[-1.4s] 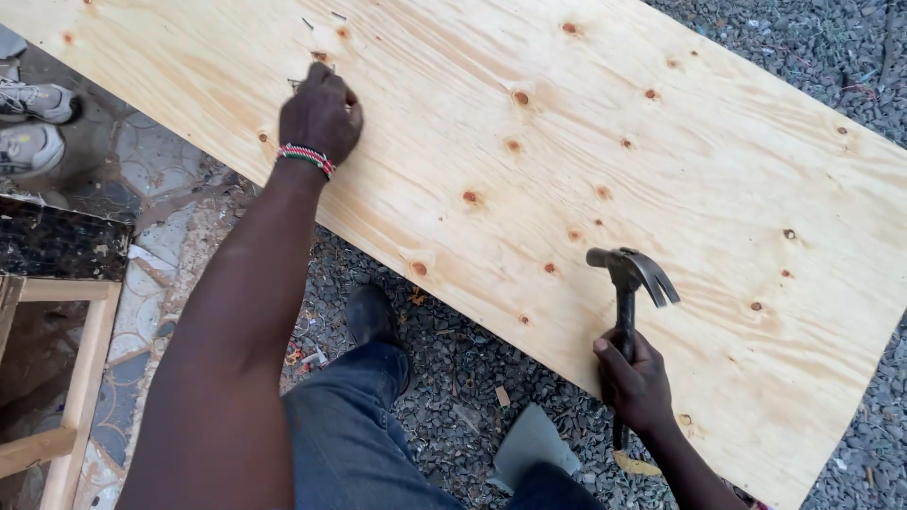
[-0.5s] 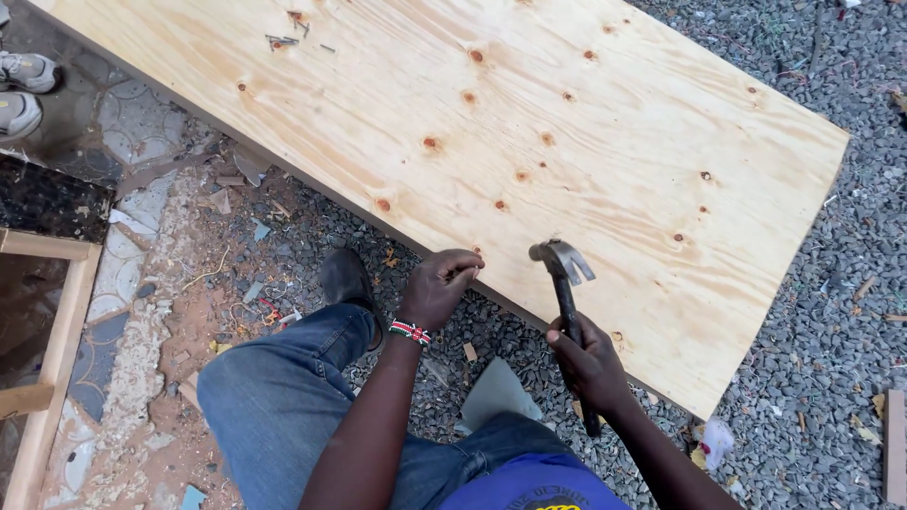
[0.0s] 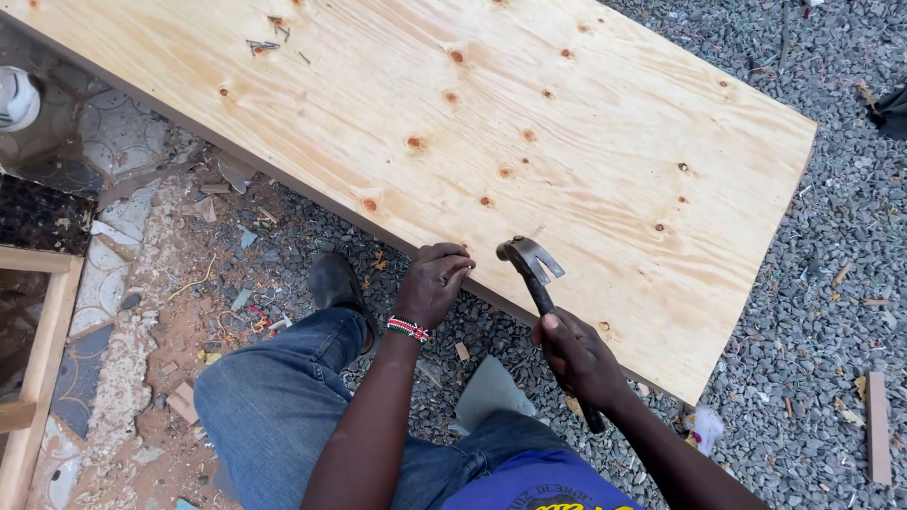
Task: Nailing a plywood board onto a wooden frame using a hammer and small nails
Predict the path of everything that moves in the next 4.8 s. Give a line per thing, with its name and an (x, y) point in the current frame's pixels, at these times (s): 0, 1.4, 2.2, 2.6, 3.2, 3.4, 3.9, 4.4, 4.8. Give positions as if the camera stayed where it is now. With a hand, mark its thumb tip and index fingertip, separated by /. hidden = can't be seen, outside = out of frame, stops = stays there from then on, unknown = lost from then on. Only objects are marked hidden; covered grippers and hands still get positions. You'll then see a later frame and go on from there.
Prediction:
claw hammer: (544, 303) (514, 304) (517, 231) (530, 229) (517, 232) (502, 237) (371, 218) (343, 211) (351, 209)
small steel nail: (303, 57) (303, 57) (303, 57) (309, 100) (319, 171) (311, 180) (317, 191) (323, 188) (330, 192)
left hand: (466, 269)/(473, 263) (442, 275)/(462, 232) (310, 108)/(300, 88) (310, 59)/(315, 51) (322, 171)/(321, 162) (314, 182)/(321, 175) (324, 194)/(327, 185) stops
right hand: (548, 318)/(535, 345) (523, 311)/(514, 334) (504, 251)/(522, 272) (515, 250)/(529, 272) (503, 253)/(515, 275) (491, 259)/(503, 280) (376, 223)/(379, 254) (343, 207)/(353, 239) (347, 202)/(362, 239)

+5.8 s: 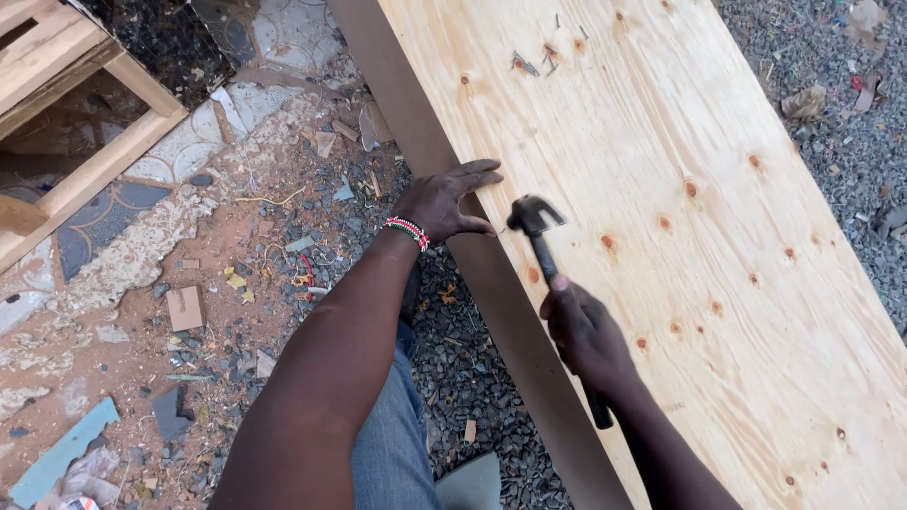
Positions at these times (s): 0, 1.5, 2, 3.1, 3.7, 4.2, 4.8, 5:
claw hammer: (551, 276) (638, 288) (627, 288) (630, 285) (640, 328) (605, 343) (605, 334) (625, 355)
small steel nail: hidden hidden hidden (567, 141) (533, 277) (531, 278) (533, 276) (528, 284)
left hand: (495, 232)/(499, 178) (513, 77)/(517, 53) (519, 64)/(531, 64) (560, 148)/(569, 135) (534, 277)/(540, 271) (527, 279)/(536, 276) (526, 280)/(533, 282) (500, 273)/(535, 262)
right hand: (561, 273)/(542, 312) (641, 293)/(606, 330) (628, 294)/(601, 331) (632, 290)/(599, 323) (644, 336)/(602, 354) (611, 352)/(578, 381) (613, 345)/(581, 382) (628, 368)/(585, 393)

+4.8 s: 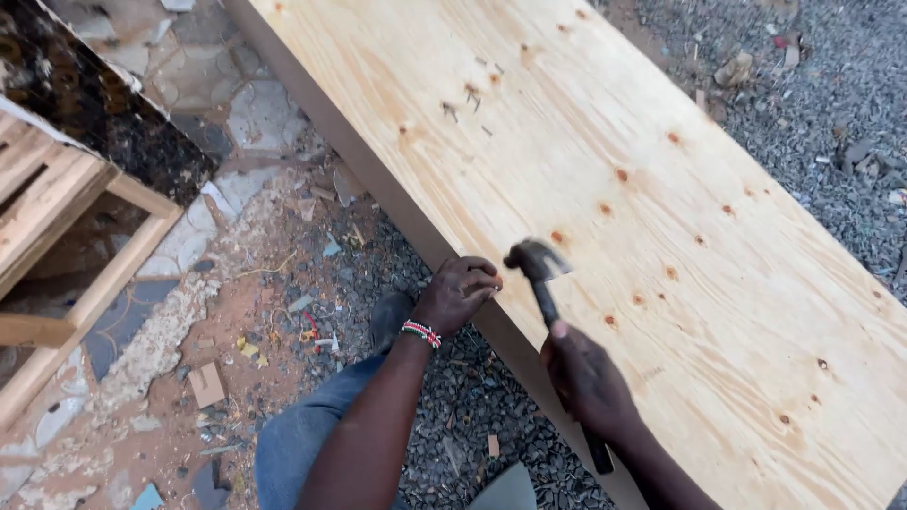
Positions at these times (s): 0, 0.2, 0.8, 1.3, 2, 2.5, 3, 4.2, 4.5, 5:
claw hammer: (554, 322) (571, 335) (540, 329) (531, 336) (597, 302) (598, 307) (596, 307) (483, 215) (425, 190) (428, 166)
small steel nail: hidden hidden hidden hidden hidden hidden (455, 214) (394, 167) stops
left hand: (493, 293)/(499, 293) (468, 291)/(496, 276) (456, 288)/(492, 272) (470, 287)/(492, 272) (447, 126)/(446, 105) (456, 129)/(475, 115) (459, 212)/(457, 204) (393, 166)/(397, 163) (397, 173)/(399, 164) (396, 173)/(401, 163)
right hand: (560, 329)/(546, 369) (570, 344)/(550, 378) (545, 339)/(547, 379) (532, 341)/(541, 380) (586, 315)/(582, 345) (587, 317)/(583, 347) (584, 315)/(577, 343) (484, 219)/(473, 262) (421, 179)/(428, 216) (430, 170)/(432, 209)

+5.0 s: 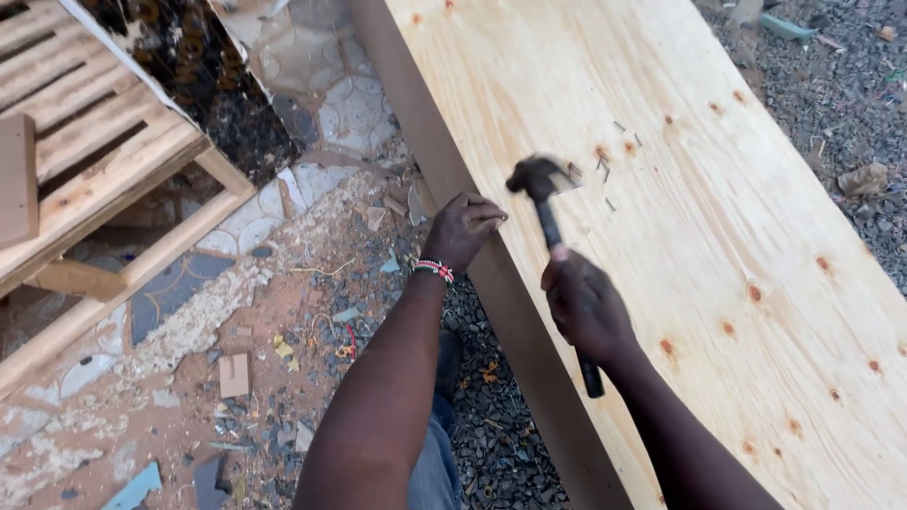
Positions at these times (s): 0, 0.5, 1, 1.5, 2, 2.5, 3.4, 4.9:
claw hammer: (556, 245) (557, 253) (553, 260) (641, 280) (633, 279) (630, 274) (629, 275) (578, 258)
left hand: (500, 227)/(507, 218) (468, 230)/(493, 184) (466, 219)/(494, 184) (572, 176)/(575, 165) (575, 181)/(567, 164) (520, 159)/(517, 153) (561, 164)/(559, 164) (476, 171)/(481, 171)
right hand: (559, 252)/(544, 291) (551, 255)/(543, 293) (555, 267)/(547, 307) (631, 291)/(596, 309) (621, 289)/(592, 309) (616, 286)/(590, 304) (614, 287)/(591, 306) (577, 262)/(552, 293)

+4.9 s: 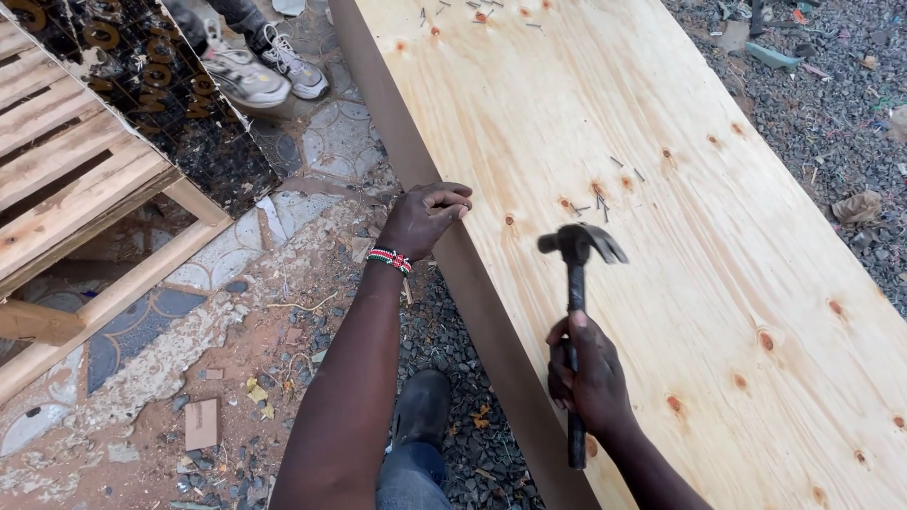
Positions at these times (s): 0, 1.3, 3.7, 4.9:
claw hammer: (577, 307) (505, 247) outside (574, 415)
small steel nail: (610, 244) (610, 244) (614, 234) (272, 200)
left hand: (463, 207)/(469, 207) (437, 216)/(439, 161) (610, 235)/(609, 230) (275, 195)/(287, 208)
right hand: (577, 313)/(549, 346) (505, 243)/(508, 276) outside (536, 389)/(519, 412)

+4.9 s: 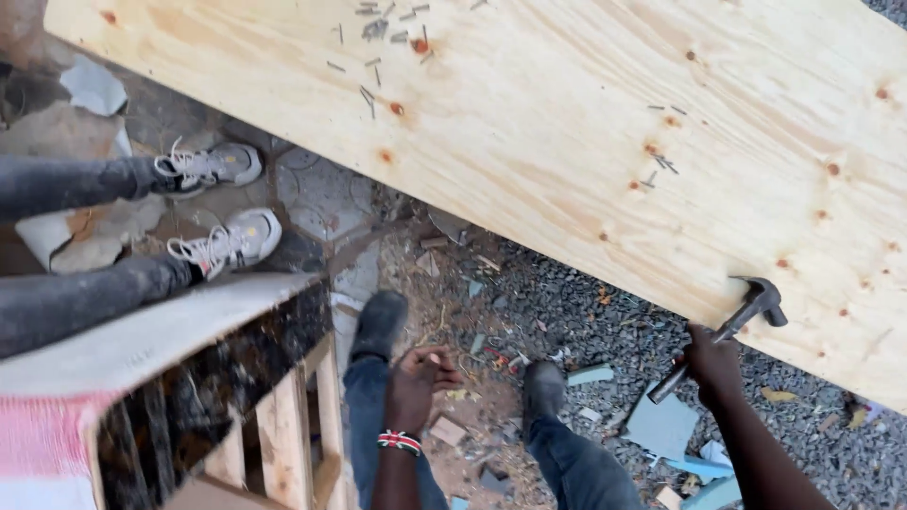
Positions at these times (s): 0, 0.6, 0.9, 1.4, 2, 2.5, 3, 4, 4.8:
claw hammer: (730, 327) (687, 307) (675, 306) (670, 312) (548, 294) (533, 274) (531, 289) (526, 272) (567, 280)
small steel nail: (437, 360) (445, 191) (475, 216) (470, 220) (469, 218) (468, 214) (467, 215) hidden hidden
small steel nail: (367, 93) (367, 93) (367, 93) (367, 93) (367, 93) (367, 93) (367, 93) (367, 93) (392, 149)
left hand: (439, 359)/(445, 352) (446, 202)/(450, 197) (472, 220)/(474, 218) (471, 217)/(475, 219) (469, 215)/(470, 215) (466, 215)/(467, 215) (455, 213)/(485, 200) (463, 192)/(483, 168) (387, 99)/(381, 100)
right hand: (691, 322)/(688, 343) (665, 292)/(663, 317) (660, 291)/(658, 314) (658, 292)/(658, 308) (543, 311)/(529, 296) (520, 295)/(513, 295) (500, 304)/(504, 281) (517, 290)/(515, 305) (552, 293)/(544, 306)

